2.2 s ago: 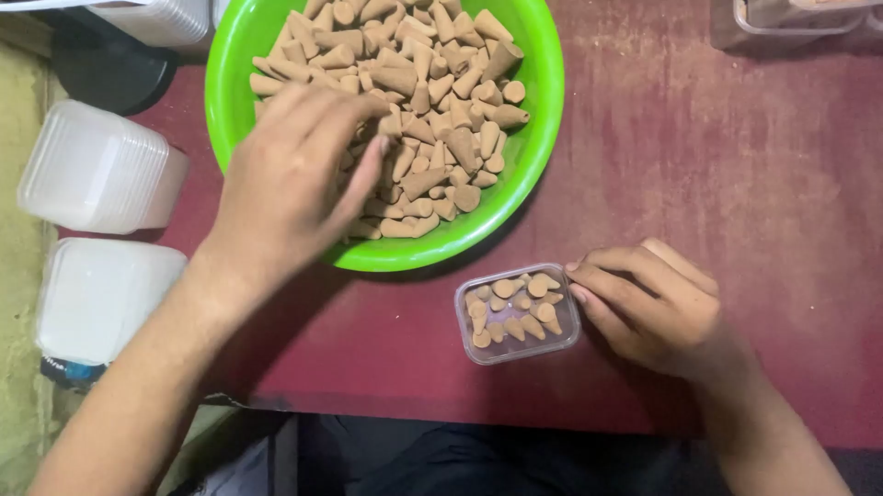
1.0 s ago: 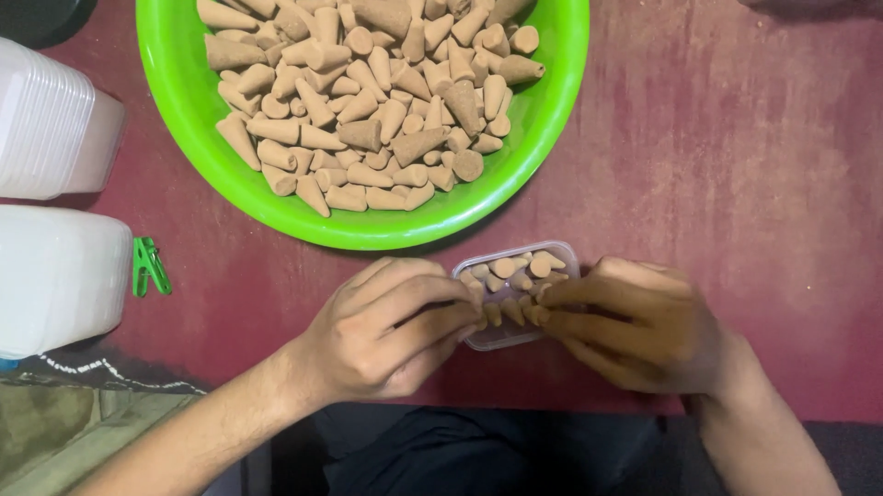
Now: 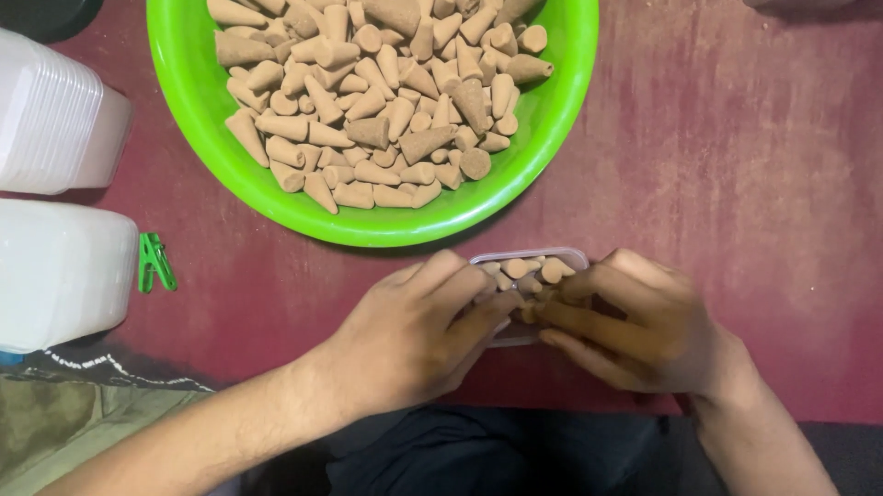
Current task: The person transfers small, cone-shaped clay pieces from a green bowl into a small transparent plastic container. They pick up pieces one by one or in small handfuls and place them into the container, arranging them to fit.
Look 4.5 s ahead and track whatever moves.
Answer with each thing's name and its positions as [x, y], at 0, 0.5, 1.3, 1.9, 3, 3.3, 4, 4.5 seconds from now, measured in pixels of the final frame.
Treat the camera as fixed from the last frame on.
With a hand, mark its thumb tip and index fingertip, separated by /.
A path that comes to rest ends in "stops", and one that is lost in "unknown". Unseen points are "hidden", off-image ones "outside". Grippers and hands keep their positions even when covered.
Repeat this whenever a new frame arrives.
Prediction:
tan clay cone: hidden hidden hidden [542, 291] [557, 288] [518, 303] [523, 308] [566, 288]
left hand: [505, 312]/[514, 289] [514, 306]/[497, 314] [512, 311]/[495, 326] [498, 301]/[495, 318] [503, 303]/[486, 295] [435, 306]/[432, 292] [479, 297]/[486, 237] [472, 267]/[485, 259]
right hand: [548, 331]/[537, 313] [529, 315]/[545, 307] [558, 317]/[561, 310] [549, 300]/[553, 302] [570, 303]/[569, 299] [529, 316]/[539, 315] [533, 324]/[537, 324] [580, 297]/[580, 304]

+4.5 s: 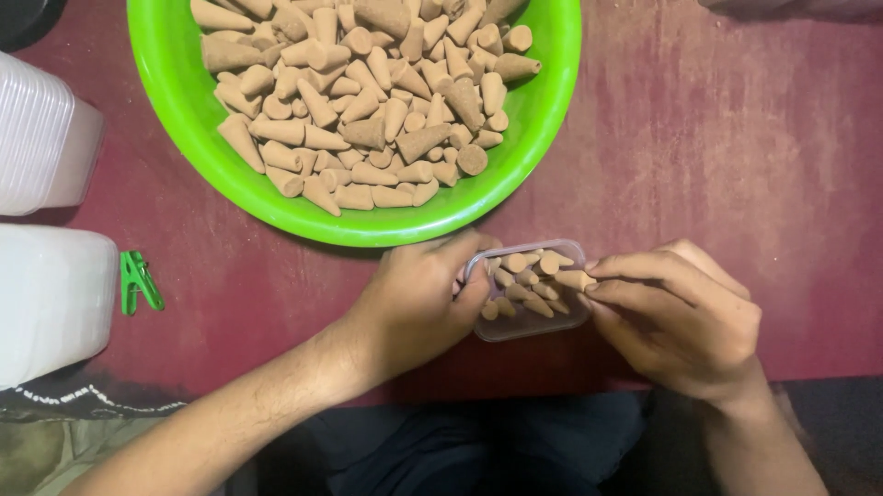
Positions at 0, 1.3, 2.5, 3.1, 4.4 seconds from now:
left hand: [481, 267]/[491, 258] [484, 266]/[494, 275] [488, 262]/[497, 268] [477, 339]/[477, 279] [443, 121]/[445, 100]
right hand: [588, 288]/[589, 294] [503, 293]/[481, 291] [510, 303]/[492, 295] [608, 268]/[619, 272] [673, 200]/[671, 205]

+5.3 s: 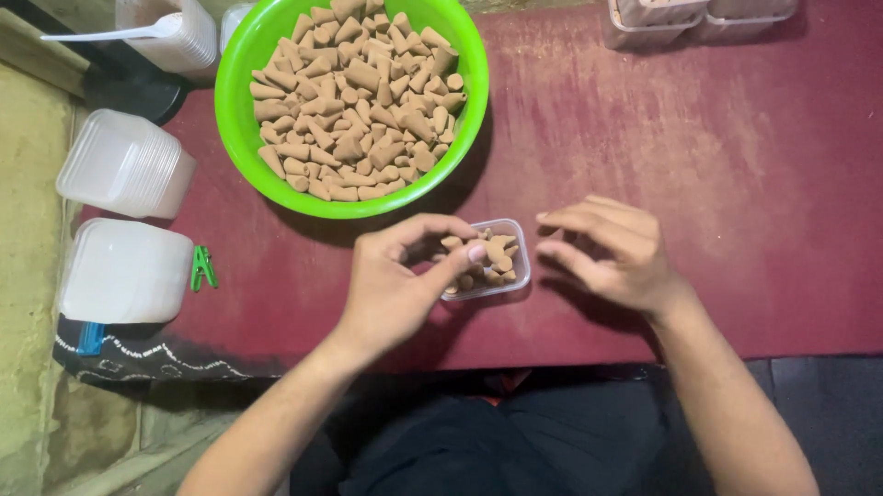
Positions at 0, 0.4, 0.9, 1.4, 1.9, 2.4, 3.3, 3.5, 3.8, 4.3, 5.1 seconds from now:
tan clay cone: [497, 255] [502, 257] [467, 270] [464, 271] hidden hidden hidden hidden hidden hidden hidden
tan clay cone: hidden [442, 261] [384, 256] [379, 251] [416, 279] [506, 297] [485, 269] [478, 272] [472, 272] hidden hidden
left hand: [481, 251]/[478, 229] [472, 267]/[458, 242] [387, 256]/[383, 248] [381, 256]/[377, 246] [419, 296]/[402, 276] [482, 324]/[462, 276] [468, 283]/[467, 279] [462, 278]/[463, 277] [460, 281]/[462, 278] [385, 210]/[379, 206] [370, 121]/[363, 112]
right hand: [541, 237]/[537, 222] [522, 263]/[517, 251] [482, 277]/[473, 275] [478, 283]/[470, 280] [478, 301]/[480, 289] [506, 306]/[516, 296] [484, 277]/[483, 274] [484, 283]/[478, 278] [474, 291]/[474, 278] [570, 246]/[570, 238] [584, 240]/[585, 232]

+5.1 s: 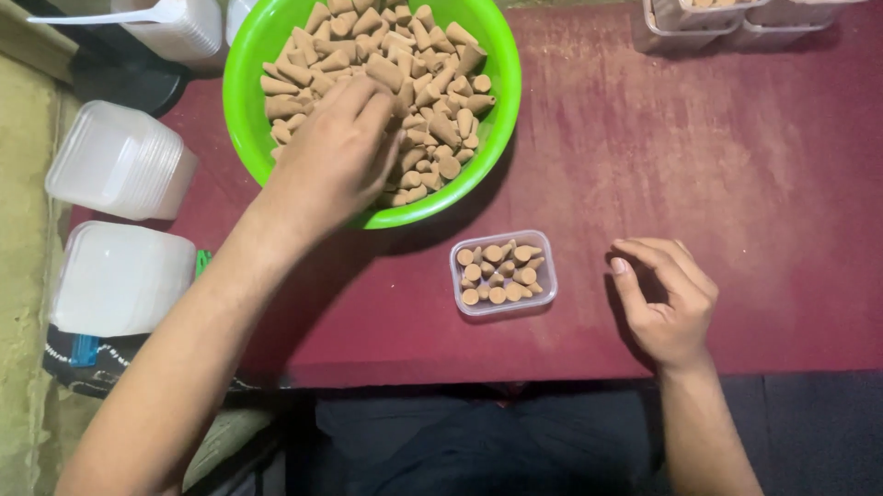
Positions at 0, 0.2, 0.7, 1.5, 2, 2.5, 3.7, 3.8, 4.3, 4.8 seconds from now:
tan clay cone: hidden [491, 259] [544, 344] [541, 275] [533, 272] [536, 273] [536, 273] [536, 273] hidden hidden
tan clay cone: hidden hidden hidden hidden hidden hidden hidden [480, 200] [517, 268] [495, 255]
left hand: [399, 126]/[393, 116] [489, 272]/[502, 243] [520, 352]/[511, 330] [519, 269]/[518, 236] [517, 271]/[517, 235] [513, 263]/[508, 219] [444, 142]/[439, 133] [471, 209]/[477, 193] [498, 279]/[499, 271] [491, 249]/[501, 238]
right hand: [617, 256]/[619, 247] [590, 299]/[596, 288] [560, 350]/[569, 341] [548, 285]/[542, 283] [538, 292]/[531, 277] [562, 296]/[560, 267] [604, 274]/[605, 259] [598, 286]/[601, 270] [536, 274]/[537, 262] [502, 266]/[500, 260]

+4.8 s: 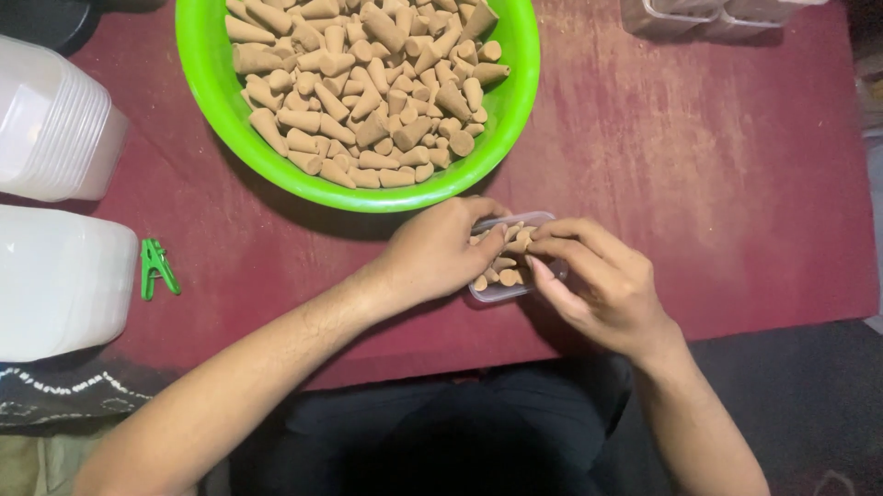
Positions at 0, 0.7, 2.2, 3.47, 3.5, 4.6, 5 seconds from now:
tan clay cone: hidden hidden [443, 75] [495, 246] [494, 246] hidden hidden
left hand: [508, 236]/[510, 223] [496, 226]/[507, 210] [378, 137]/[380, 123] [482, 271]/[467, 259] [481, 270]/[467, 260] [333, 105]/[344, 117] [299, 80]/[311, 78]
right hand: [529, 255]/[528, 248] [518, 258]/[511, 255] [461, 78]/[459, 78] [513, 258]/[498, 257] [513, 257]/[497, 257] [479, 158]/[469, 132] [403, 73]/[397, 71]

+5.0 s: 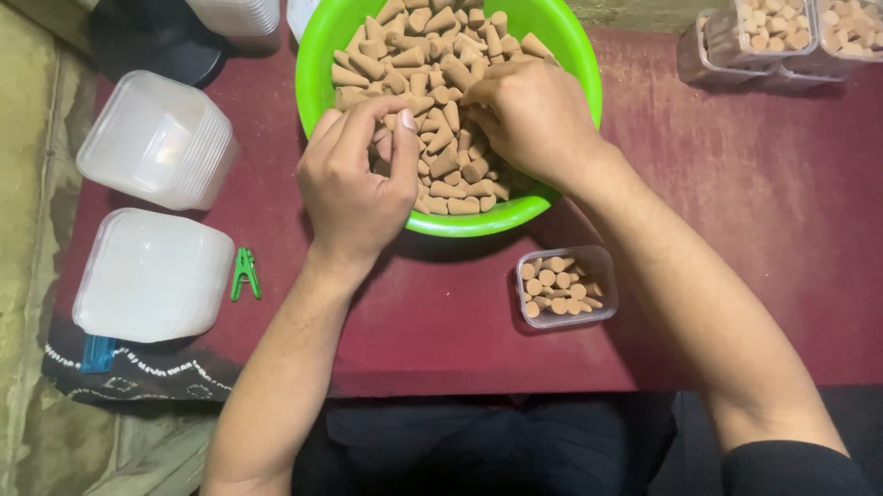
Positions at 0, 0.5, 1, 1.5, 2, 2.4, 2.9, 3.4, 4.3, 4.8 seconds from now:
tan clay cone: hidden hidden hidden hidden hidden hidden [584, 270] [565, 287] [561, 289] [589, 290]
left hand: [399, 114]/[409, 113] [401, 114]/[406, 110] [333, 84]/[334, 74] [329, 81]/[322, 69] [303, 76]/[288, 59] [303, 76]/[276, 54] [424, 130]/[420, 111] [434, 135]/[428, 116] [485, 210]/[492, 201] [542, 305]/[523, 297]
right hand: [474, 109]/[469, 108] [483, 122]/[462, 110] [455, 136]/[454, 126] [409, 169]/[389, 155] [391, 166]/[361, 138] [382, 171]/[387, 168] [589, 285]/[594, 273] [571, 306]/[572, 291] [584, 294]/[568, 295] [620, 299]/[619, 289]

